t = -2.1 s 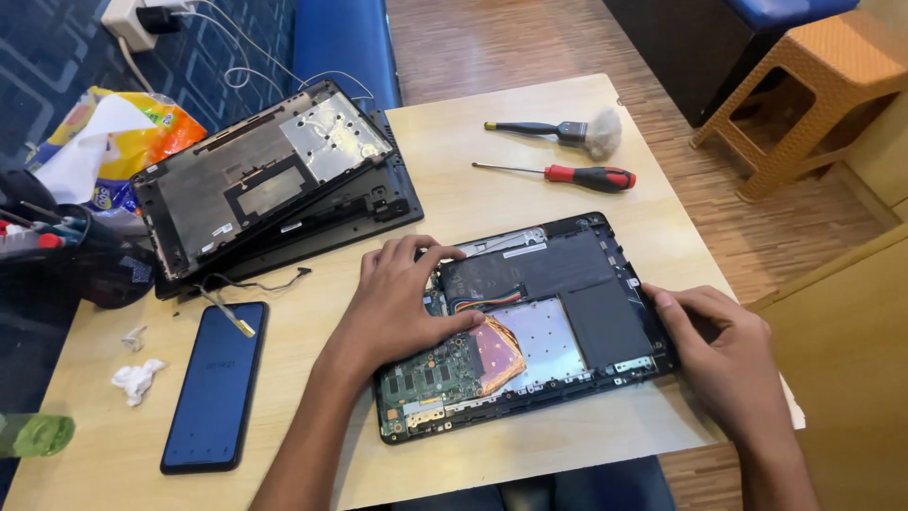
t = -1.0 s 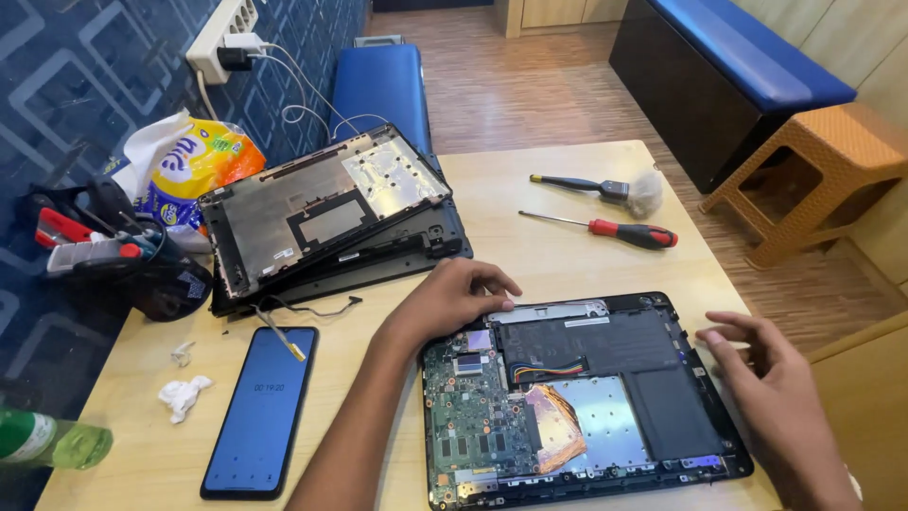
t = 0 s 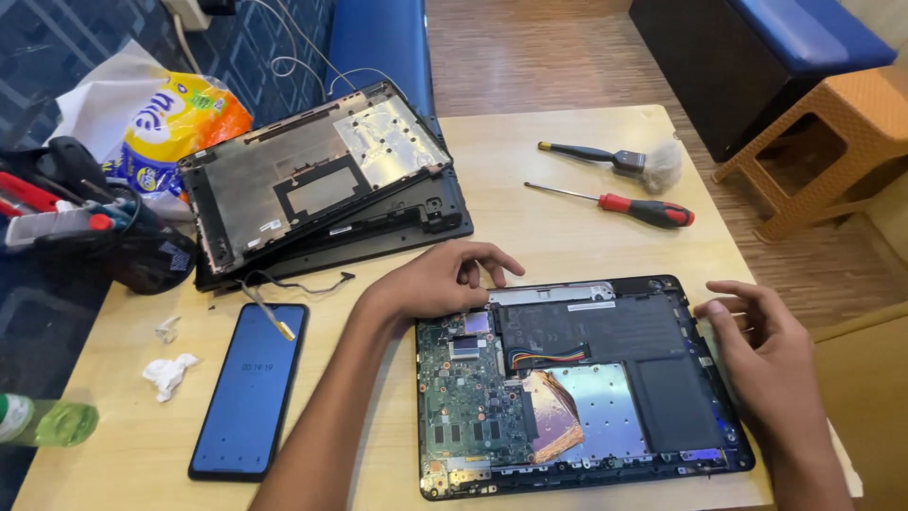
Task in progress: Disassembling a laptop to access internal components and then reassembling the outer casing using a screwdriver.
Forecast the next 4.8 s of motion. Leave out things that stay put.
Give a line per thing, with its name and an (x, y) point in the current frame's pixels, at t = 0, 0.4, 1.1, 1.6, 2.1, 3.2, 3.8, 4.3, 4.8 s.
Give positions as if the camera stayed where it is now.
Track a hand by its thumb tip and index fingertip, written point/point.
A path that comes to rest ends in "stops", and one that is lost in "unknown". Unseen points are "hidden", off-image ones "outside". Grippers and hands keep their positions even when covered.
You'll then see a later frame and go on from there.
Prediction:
red and black screwdriver: (613, 203) (613, 203) (617, 212) (727, 229) (550, 217) (509, 239) (507, 245) (510, 254) (495, 259)
left hand: (481, 296)/(522, 278) (498, 285)/(519, 265) (507, 268)/(511, 263) (507, 263)/(514, 262) (499, 248)/(509, 252) (500, 243)/(506, 260) (506, 279)/(521, 260) (512, 296)/(512, 271) (512, 292)/(504, 271)
right hand: (712, 305)/(709, 286) (711, 308)/(708, 290) (664, 247)/(675, 228) (846, 192)/(833, 156) (601, 149)/(615, 117) (510, 229)/(521, 165) (498, 183)/(536, 183) (510, 190)/(523, 169) (505, 220)/(495, 166)

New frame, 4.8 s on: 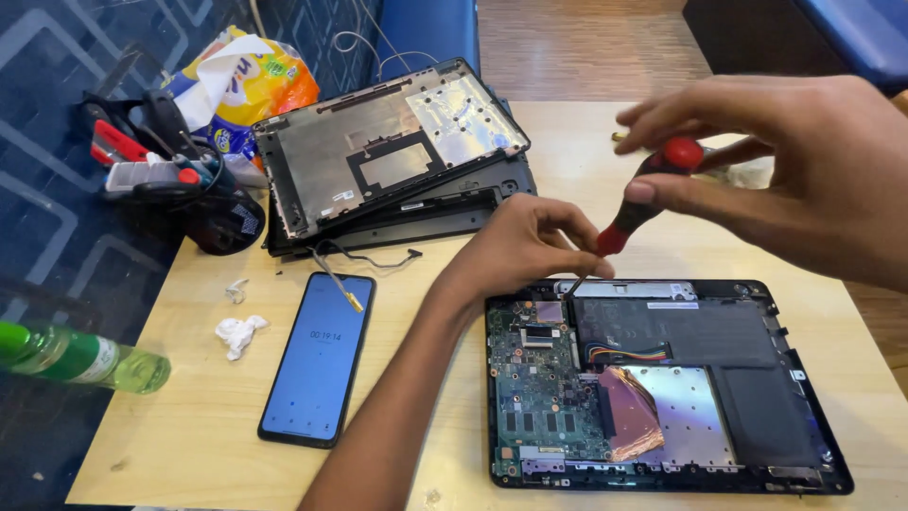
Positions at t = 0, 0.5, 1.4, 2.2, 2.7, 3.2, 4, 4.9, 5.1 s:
red and black screwdriver: (613, 240) (606, 223) (612, 235) (674, 163) (691, 181) (702, 186) (747, 217) (777, 229) (778, 227)
tiny black screw: hidden hidden hidden (575, 254) (591, 265) hidden hidden hidden hidden
left hand: (609, 278)/(599, 257) (618, 274)/(593, 259) (606, 289)/(601, 265) (598, 278)/(600, 242) (590, 270)/(590, 271) (566, 244)/(567, 242) (595, 266)/(593, 268) stops
right hand: (634, 197)/(623, 140) (654, 171)/(630, 116) (659, 188)/(653, 138) (706, 100)/(719, 46) (726, 123)/(747, 59) (729, 140)/(765, 72) (756, 180)/(801, 121) (797, 191)/(854, 134) (795, 195)/(851, 136)

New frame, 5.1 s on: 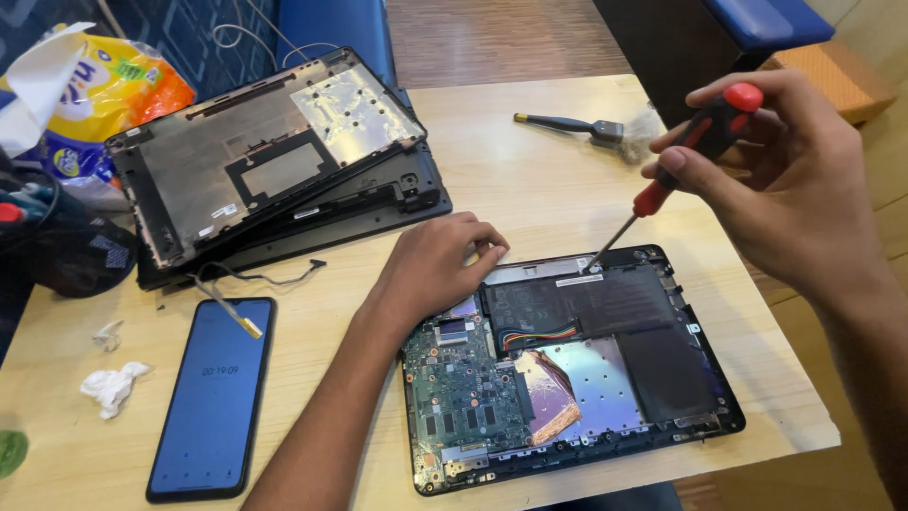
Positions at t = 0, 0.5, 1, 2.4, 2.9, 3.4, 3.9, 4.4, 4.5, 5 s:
red and black screwdriver: (651, 197) (661, 200) (654, 201) (655, 219) (652, 216) (648, 206) (664, 207) (649, 220) (643, 224) (653, 214)
left hand: (501, 251)/(502, 255) (581, 230)/(588, 225) (627, 248)/(640, 230) (629, 267)/(626, 245) (634, 266)/(630, 250) (630, 264)/(624, 242) (624, 252)/(629, 246) (633, 266)/(622, 248) (635, 269)/(610, 252) (630, 264)/(614, 255)
right hand: (662, 165)/(701, 103) (678, 179)/(709, 123) (651, 185)/(702, 123) (697, 165)/(695, 111) (716, 163)/(709, 139) (709, 161)/(684, 109) (728, 160)/(678, 86) (717, 201)/(722, 129) (680, 230)/(682, 161) (706, 196)/(683, 134)

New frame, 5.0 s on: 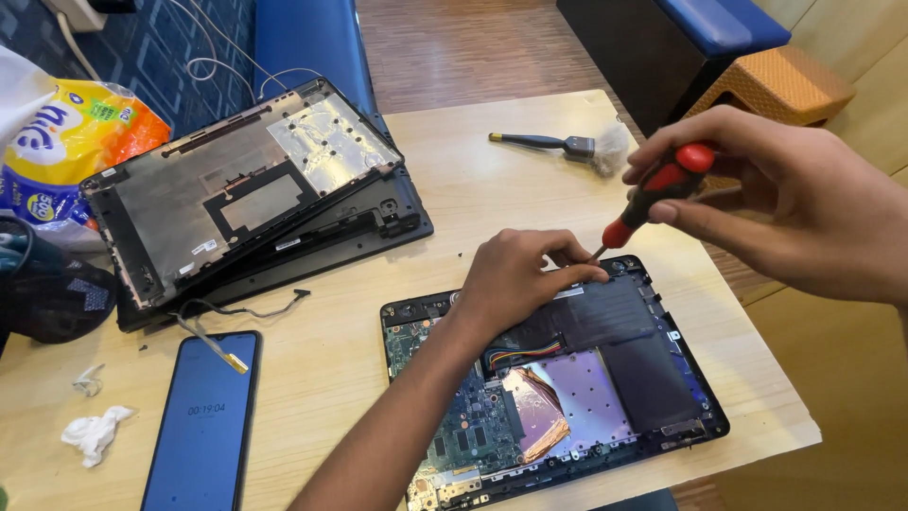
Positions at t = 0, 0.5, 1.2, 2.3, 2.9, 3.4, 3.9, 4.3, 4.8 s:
open laptop with exposed internals: (546, 382) (546, 382) (546, 382) (549, 380) (558, 400) stops
red and black screwdriver: (619, 233) (692, 161) (674, 179) (671, 210) (668, 220) stops
tiny black screw: hidden (579, 238) hidden hidden hidden (465, 219) stops
left hand: (604, 278)/(589, 269) (587, 243)/(591, 259) (480, 241)/(485, 236) (489, 282)/(503, 256) (497, 285)/(498, 283) (446, 242)/(432, 247) (449, 225)/(442, 238) (457, 229)/(456, 224) (459, 219)/(459, 218)
right hand: (666, 214)/(640, 156) (784, 115)/(785, 21) (745, 145)/(747, 71) (732, 185)/(728, 120) (725, 203)/(719, 131) (727, 200)/(721, 133) (724, 204)/(719, 135) (728, 204)/(721, 138) (728, 205)/(722, 141)

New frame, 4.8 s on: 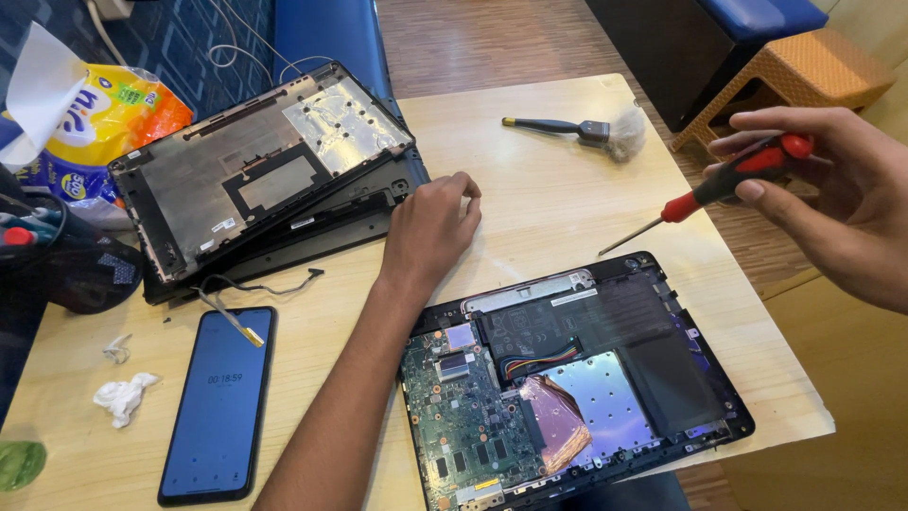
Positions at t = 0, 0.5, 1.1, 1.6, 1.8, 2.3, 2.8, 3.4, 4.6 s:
open laptop with exposed internals: (563, 383) (563, 383) (563, 383) (559, 360) (557, 357) (550, 351) (548, 344) (545, 325) (545, 325)
red and black screwdriver: (681, 207) (675, 209) (758, 196) (766, 226) (768, 235) (764, 238) (761, 226) (746, 227) (754, 234)
left hand: (470, 205)/(471, 204) (461, 202)/(472, 188) (564, 280)/(551, 249) (575, 274)/(570, 243) (573, 267)/(569, 241) (572, 279)/(569, 240) (569, 272)/(564, 237) (709, 245)/(732, 250) (720, 283)/(717, 266)
right hand: (744, 188)/(740, 122) (742, 197)/(738, 129) (859, 138)/(880, 66) (843, 178)/(882, 87) (838, 189)/(873, 94) (835, 194)/(878, 96) (827, 184)/(870, 80) (805, 151)/(806, 148) (828, 197)/(800, 134)

